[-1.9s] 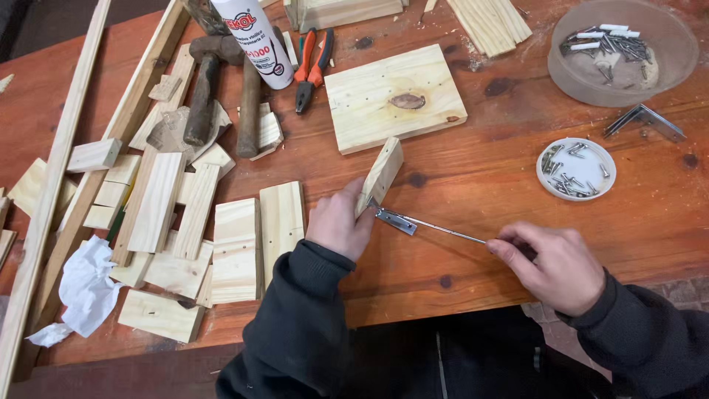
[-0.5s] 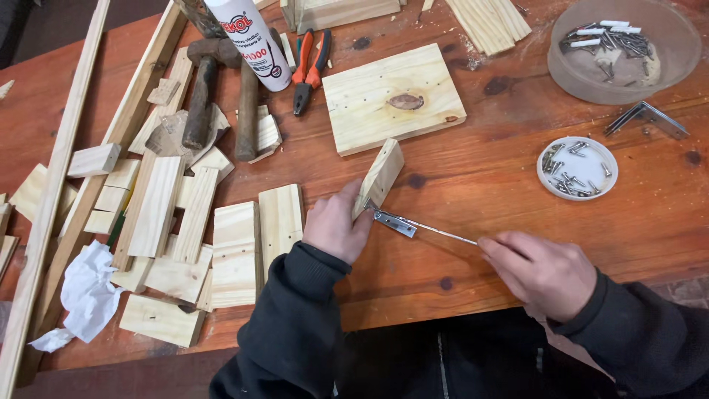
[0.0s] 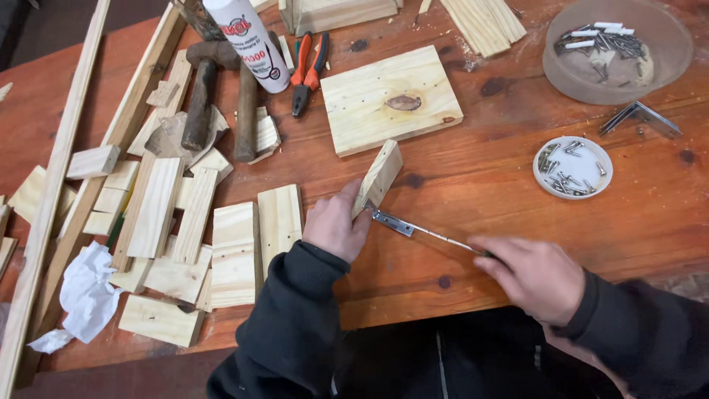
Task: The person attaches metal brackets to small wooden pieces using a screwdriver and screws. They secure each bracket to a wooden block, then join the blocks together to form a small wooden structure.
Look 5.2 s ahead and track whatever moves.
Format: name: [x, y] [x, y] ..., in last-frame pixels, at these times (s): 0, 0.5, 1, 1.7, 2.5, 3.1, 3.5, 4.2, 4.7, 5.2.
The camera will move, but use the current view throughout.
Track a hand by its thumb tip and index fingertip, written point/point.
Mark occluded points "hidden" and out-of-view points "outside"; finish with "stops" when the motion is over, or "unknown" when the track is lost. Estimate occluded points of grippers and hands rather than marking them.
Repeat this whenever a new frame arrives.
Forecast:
screwdriver with black and green handle: [468, 248] [463, 256] [467, 254] [478, 255] [472, 240] [461, 233] [465, 234] [521, 271] [567, 194] [529, 118]
small wooden block: [377, 182] [377, 184] [376, 183] [378, 184] [374, 183] [370, 191] [374, 190] [371, 191] [421, 190] [469, 198]
metal corner bracket: [389, 222] [387, 224] [389, 223] [389, 224] [389, 223] [385, 220] [386, 224] [383, 223] [431, 218] [473, 215]
left hand: [366, 211]/[364, 185] [365, 214]/[362, 189] [366, 212]/[362, 186] [371, 217]/[365, 184] [366, 212]/[369, 185] [364, 210]/[365, 187] [364, 212]/[366, 188] [370, 211]/[362, 186] [419, 210]/[405, 192] [464, 208]/[466, 188]
right hand: [481, 263]/[472, 242] [473, 266]/[464, 247] [478, 255]/[470, 269] [479, 261]/[462, 252] [473, 274]/[464, 236] [470, 269]/[455, 248] [482, 268]/[455, 242] [492, 281]/[472, 261] [516, 208]/[518, 194] [562, 166]/[565, 159]

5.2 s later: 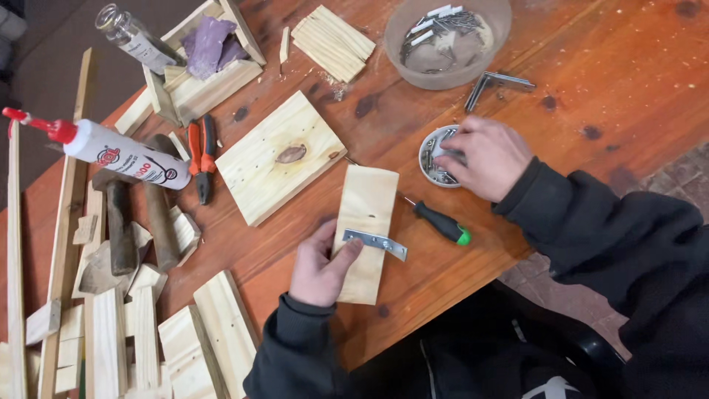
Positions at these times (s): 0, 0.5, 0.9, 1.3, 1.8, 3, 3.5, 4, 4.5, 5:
screwdriver with black and green handle: [417, 206] [417, 206] [417, 206] [417, 206] [417, 206] [398, 254] stops
small wooden block: [364, 227] [368, 227] [354, 224] [346, 225] [344, 228] [298, 230] [300, 231] stops
metal corner bracket: [374, 241] [379, 242] [350, 241] [346, 243] [342, 245] [325, 260] stops
left hand: [362, 239]/[361, 217] [365, 242]/[364, 227] [364, 247]/[360, 229] [357, 252]/[351, 232] [352, 254]/[343, 234] [299, 262]/[294, 253] [300, 262]/[296, 252] [301, 261]/[296, 253] stops
right hand: [442, 160]/[444, 150] [402, 192]/[397, 189] [354, 243]/[357, 246] [341, 249]/[354, 244] [341, 253]/[348, 247] [442, 250]/[416, 245] [438, 257]/[418, 250] [425, 265]/[419, 247] stops

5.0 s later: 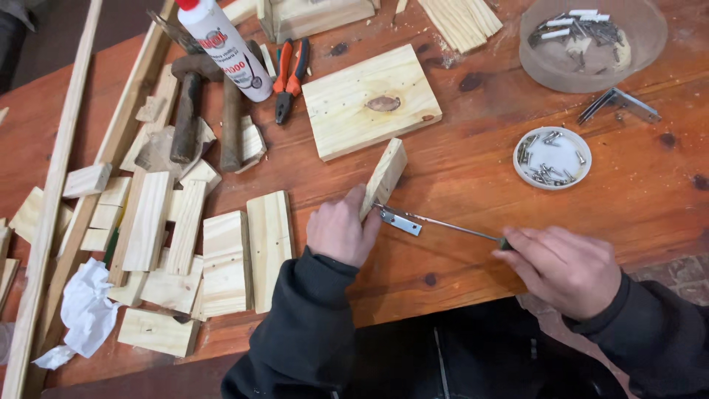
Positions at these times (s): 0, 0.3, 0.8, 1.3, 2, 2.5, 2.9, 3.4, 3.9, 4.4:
screwdriver with black and green handle: [487, 236] [485, 244] [482, 249] [481, 243] [486, 245] [476, 251] stops
right hand: [498, 249]/[508, 235] [497, 261]/[509, 242] [490, 270]/[497, 250] [496, 247]/[501, 262] [520, 249]/[499, 243] [499, 264]/[485, 247] [507, 262]/[478, 240] [494, 268]/[477, 242] [522, 273]/[481, 248] [492, 273]/[476, 246]

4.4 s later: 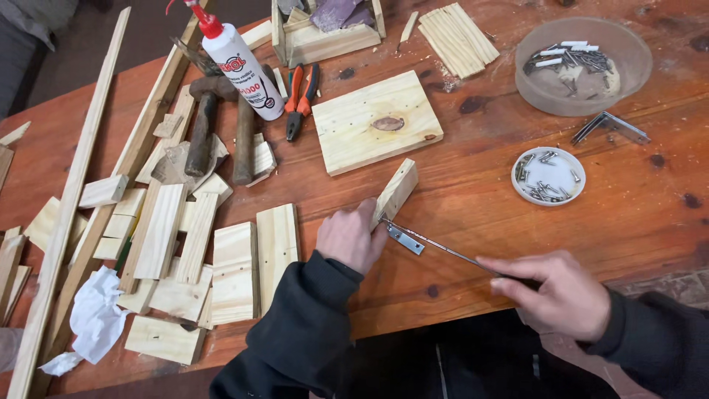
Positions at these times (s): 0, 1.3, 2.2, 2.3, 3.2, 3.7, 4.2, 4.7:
screwdriver with black and green handle: [475, 262] [529, 239] [538, 215] stops
small wooden block: [394, 196] [394, 195] [422, 212] [416, 228] [476, 180] [464, 167] [408, 181] [385, 191]
metal corner bracket: [402, 238] [401, 236] [427, 251] [435, 260] [482, 209] [466, 198] [418, 206] [401, 215]
wide wooden board with a knot: [377, 122] [377, 122] [377, 122] [377, 122] [380, 124] [380, 166] [409, 249] [408, 248]
left hand: [379, 227]/[368, 219] [385, 228]/[376, 213] [415, 242]/[407, 234] [422, 249]/[424, 234] [414, 150]/[391, 137] [433, 229]/[393, 194] [471, 337]/[414, 295] [416, 277]/[393, 242]
right hand: [494, 286]/[478, 260] [548, 263]/[535, 242] [469, 250]/[470, 206] [446, 261]/[435, 209] [517, 204]/[518, 178] [498, 191]/[501, 168] [424, 191]/[424, 171] [397, 194]/[396, 178]

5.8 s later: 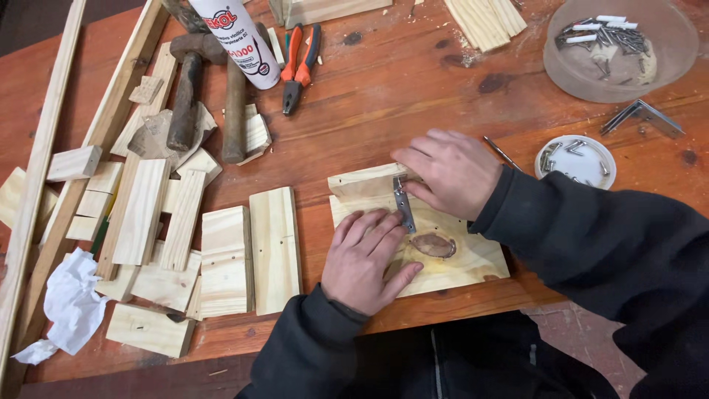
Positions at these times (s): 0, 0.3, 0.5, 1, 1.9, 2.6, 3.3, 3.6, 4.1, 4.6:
screwdriver with black and green handle: [504, 155] [504, 155] [504, 155] [504, 155] [504, 155] [504, 155] [504, 155] [504, 155] [504, 155] [634, 178]
small wooden block: [385, 182] [447, 168] stops
metal corner bracket: [402, 204] [441, 191] stops
left hand: [421, 263]/[406, 230] [423, 263]/[408, 230] [428, 258]/[417, 228] [464, 250]/[454, 221] [463, 252]/[450, 218] [457, 253]/[444, 221] [458, 253]/[446, 219] [458, 252]/[446, 219] [458, 253]/[448, 220] [467, 243]/[443, 215]
right hand: [405, 185]/[399, 160] [481, 157]/[480, 131] [568, 155]/[567, 134] [547, 170]/[544, 161] [569, 159]/[556, 156] [449, 196]/[438, 189] [445, 198]/[443, 188] [442, 193]/[443, 188] [513, 208]/[528, 198] [664, 189]/[678, 169]

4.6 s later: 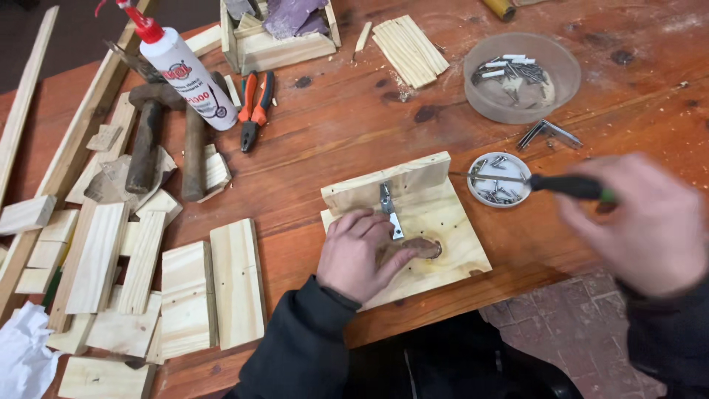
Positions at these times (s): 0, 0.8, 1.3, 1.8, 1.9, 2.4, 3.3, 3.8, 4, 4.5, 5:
screwdriver with black and green handle: [536, 182] [423, 161] [394, 177] [379, 146] [387, 141] [402, 165] [396, 172] [394, 192] [397, 172] [410, 154] [388, 164]
left hand: [414, 253]/[392, 229] [403, 243]/[393, 227] [402, 246]/[395, 225] stops
right hand: [560, 189]/[565, 172] [450, 156]/[447, 111] [381, 194]/[387, 154] [359, 161]/[364, 100] [364, 150]/[381, 94] [417, 152]/[407, 104] [415, 160]/[394, 126] [415, 190]/[407, 160] [380, 182]/[406, 143] [388, 172]/[418, 117] [388, 149]/[388, 109]

